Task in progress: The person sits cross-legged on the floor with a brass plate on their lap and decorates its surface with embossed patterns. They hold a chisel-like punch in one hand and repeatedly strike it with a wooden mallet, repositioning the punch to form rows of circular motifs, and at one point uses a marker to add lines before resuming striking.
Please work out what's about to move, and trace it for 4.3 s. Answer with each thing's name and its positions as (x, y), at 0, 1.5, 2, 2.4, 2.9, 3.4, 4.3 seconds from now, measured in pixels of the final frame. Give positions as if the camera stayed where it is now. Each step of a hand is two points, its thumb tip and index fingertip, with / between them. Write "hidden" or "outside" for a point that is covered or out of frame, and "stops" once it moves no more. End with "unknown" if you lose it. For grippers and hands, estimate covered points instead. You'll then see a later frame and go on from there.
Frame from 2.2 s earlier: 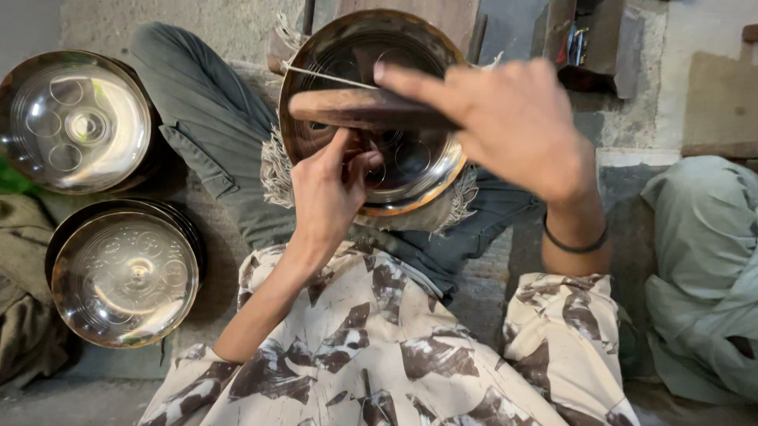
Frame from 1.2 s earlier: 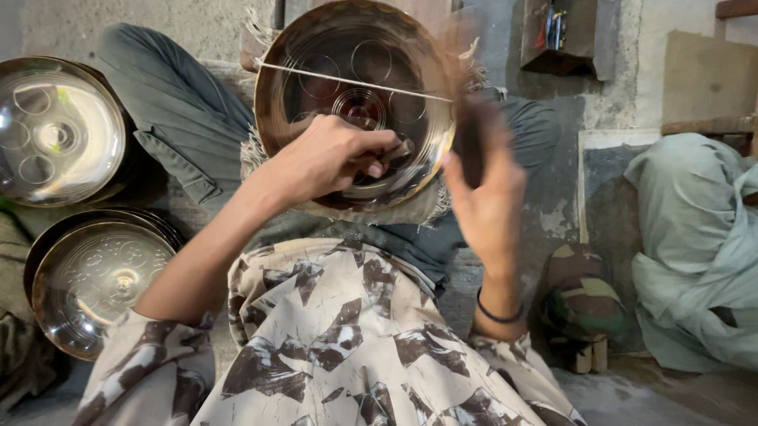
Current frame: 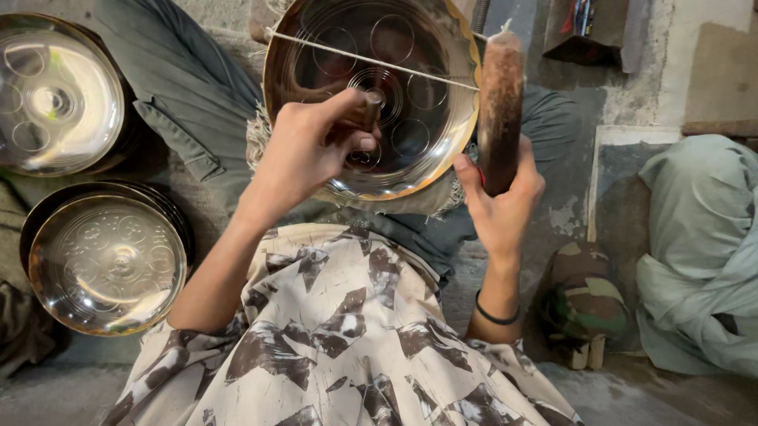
wooden mallet: (501, 112) (369, 81) (332, 82) (560, 58) (524, 175) (584, 171) (483, 141)
small metal punch: (371, 114) (360, 120) (342, 127) (401, 104) (430, 144) (429, 150) (420, 143)
left hand: (368, 137)/(373, 104) (355, 138)/(360, 117) (349, 137)/(349, 113) (386, 127)/(408, 95) (388, 141)/(436, 140) (400, 156)/(436, 148) (390, 150)/(426, 135)
right hand: (456, 156)/(490, 142) (407, 97)/(385, 31) (411, 87)/(346, 29) (471, 129)/(555, 83) (471, 201)/(531, 173) (498, 189)/(571, 174) (454, 171)/(511, 137)

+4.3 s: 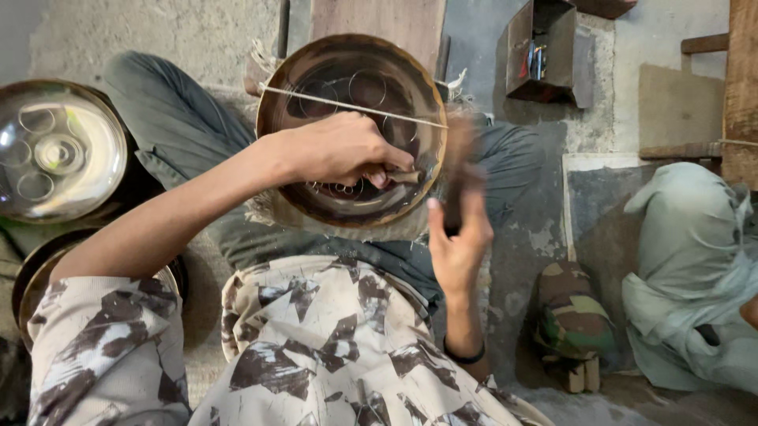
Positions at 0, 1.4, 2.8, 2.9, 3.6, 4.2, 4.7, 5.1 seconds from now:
wooden mallet: (457, 172) (504, 81) (394, 138) (425, 133) (446, 157) (507, 99) (520, 173) (514, 142)
small metal punch: (402, 176) (377, 141) (333, 159) (289, 163) (250, 73) (265, 69) (352, 130) (387, 144)
white string: (355, 108) (355, 108) (355, 108) (355, 108) (358, 88) (361, 114) (360, 103) (360, 103)
left hand: (374, 184)/(406, 169) (358, 166)/(378, 141) (331, 167)/(336, 145) (310, 160)/(308, 142) (257, 101)/(260, 71) (266, 94)/(269, 58) (350, 161)/(355, 133) (358, 157)/(381, 142)
right hand: (434, 200)/(482, 167) (448, 149)/(493, 84) (439, 167)/(419, 115) (445, 169)/(458, 133) (431, 183)/(451, 179) (455, 142)/(486, 119) (468, 172)/(499, 161) (465, 174)/(493, 160)

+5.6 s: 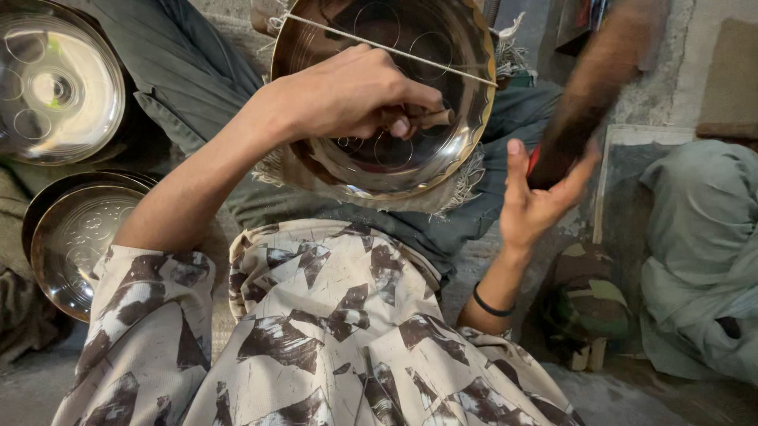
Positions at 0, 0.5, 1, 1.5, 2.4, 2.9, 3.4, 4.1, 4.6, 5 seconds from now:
wooden mallet: (592, 92) (508, 94) (449, 75) (487, 32) (378, 20) (432, 27) (398, 27) (417, 55) (445, 41) (430, 70)
small metal punch: (431, 120) (426, 116) (408, 93) (378, 85) (371, 85) (359, 82) (359, 79) (387, 88) (412, 92) (405, 101)
left hand: (401, 128)/(434, 109) (395, 122)/(413, 110) (374, 118)/(401, 90) (364, 112)/(369, 80) (355, 122)/(365, 87) (366, 102)/(358, 70) (367, 100)/(357, 84) (373, 112)/(388, 82) (381, 117)/(402, 92) (392, 116)/(408, 95)
right hand: (515, 137)/(577, 121) (476, 150)/(522, 110) (485, 136)/(492, 77) (483, 106)/(450, 40) (449, 90)/(396, 20) (456, 78)/outside (462, 72)/(454, 1) (479, 97)/(460, 18) (475, 100)/(492, 33) (473, 118)/(480, 54)

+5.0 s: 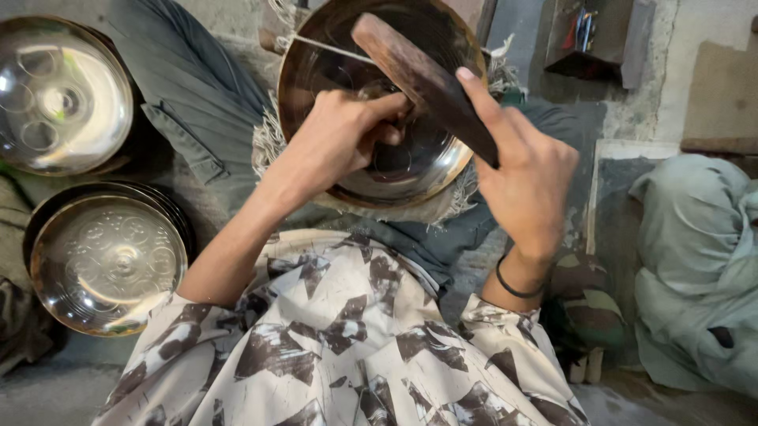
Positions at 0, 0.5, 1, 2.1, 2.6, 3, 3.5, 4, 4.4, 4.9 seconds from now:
wooden mallet: (426, 88) (427, 92) (555, 108) (482, 99) (500, 91) (418, 72) (417, 70) (482, 74) (393, 79) (398, 68)
small metal punch: (403, 116) (401, 120) (390, 117) (402, 140) (396, 136) (373, 128) (349, 131) (367, 127) stops
left hand: (390, 130)/(405, 111) (376, 139)/(399, 113) (383, 145)/(392, 112) (367, 159)/(397, 134) (369, 160)/(383, 139) (353, 158)/(366, 126) (356, 154)/(345, 139) (352, 153)/(360, 134) (357, 154)/(363, 133) (365, 155)/(362, 137)
right hand: (468, 132)/(474, 73) (468, 129)/(494, 80) (490, 167)/(553, 132) (459, 164)/(492, 99) (463, 151)/(500, 80) (459, 126)/(452, 52) (472, 128)/(459, 61) (471, 116)/(520, 41) (447, 117)/(427, 60) (432, 122)/(417, 43)

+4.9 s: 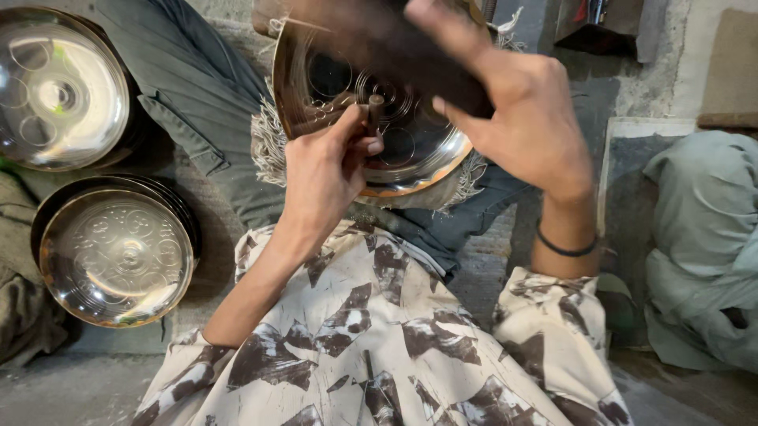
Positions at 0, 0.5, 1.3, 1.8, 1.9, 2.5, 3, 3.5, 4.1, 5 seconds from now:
wooden mallet: (400, 47) (475, 65) (454, 138) (528, 78) (506, 69) (398, 85) (481, 81) (472, 141) (514, 151) (486, 73)
small metal punch: (373, 112) (387, 113) (413, 153) (373, 114) (367, 115) (379, 120) (413, 130) (427, 149) (432, 165) (413, 129)
left hand: (368, 140)/(364, 121) (370, 145)/(381, 122) (374, 167)/(409, 145) (369, 143)/(370, 117) (363, 143)/(365, 115) (375, 142)/(376, 124) (392, 156)/(410, 120) (392, 166)/(408, 148) (395, 178)/(410, 158) (385, 153)/(401, 128)
right hand: (436, 103)/(420, 19) (462, 130)/(477, 45) (457, 192)/(492, 143) (473, 131)/(536, 82) (454, 129)/(522, 65) (470, 117)/(420, 43) (470, 149)/(499, 78) (469, 183)/(509, 140) (475, 190)/(537, 158) (476, 138)/(514, 74)

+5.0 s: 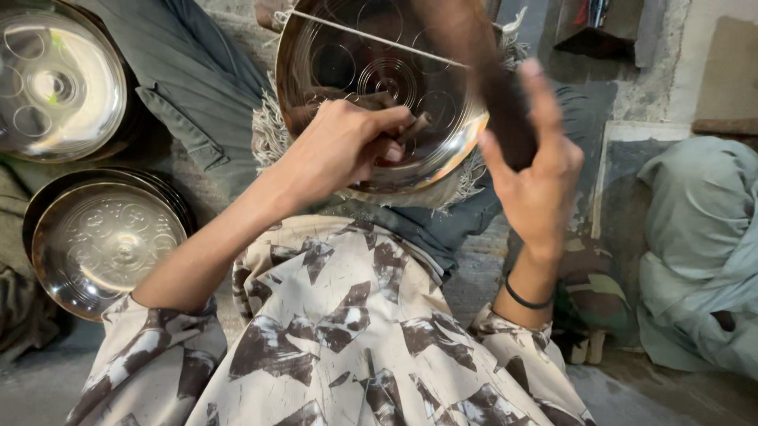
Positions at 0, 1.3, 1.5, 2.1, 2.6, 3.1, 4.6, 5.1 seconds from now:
wooden mallet: (488, 73) (471, 71) (501, 44) (399, 80) (498, 74) (452, 116) (546, 99) (474, 114)
small metal punch: (413, 128) (372, 103) (368, 104) (386, 116) (396, 112) (405, 122) (415, 126) (391, 96)
left hand: (385, 151)/(402, 127) (375, 130)/(367, 110) (366, 129)/(360, 105) (381, 129)/(385, 108) (379, 133)/(380, 120) (370, 144)/(405, 116) (371, 152)/(404, 124) (389, 129)/(395, 94)
right hand: (476, 138)/(516, 75) (455, 135)/(503, 78) (466, 79)/(513, 20) (445, 117)/(428, 29) (485, 126)/(541, 59) (478, 158)/(493, 93) (486, 173)/(531, 118) (469, 171)/(506, 119)

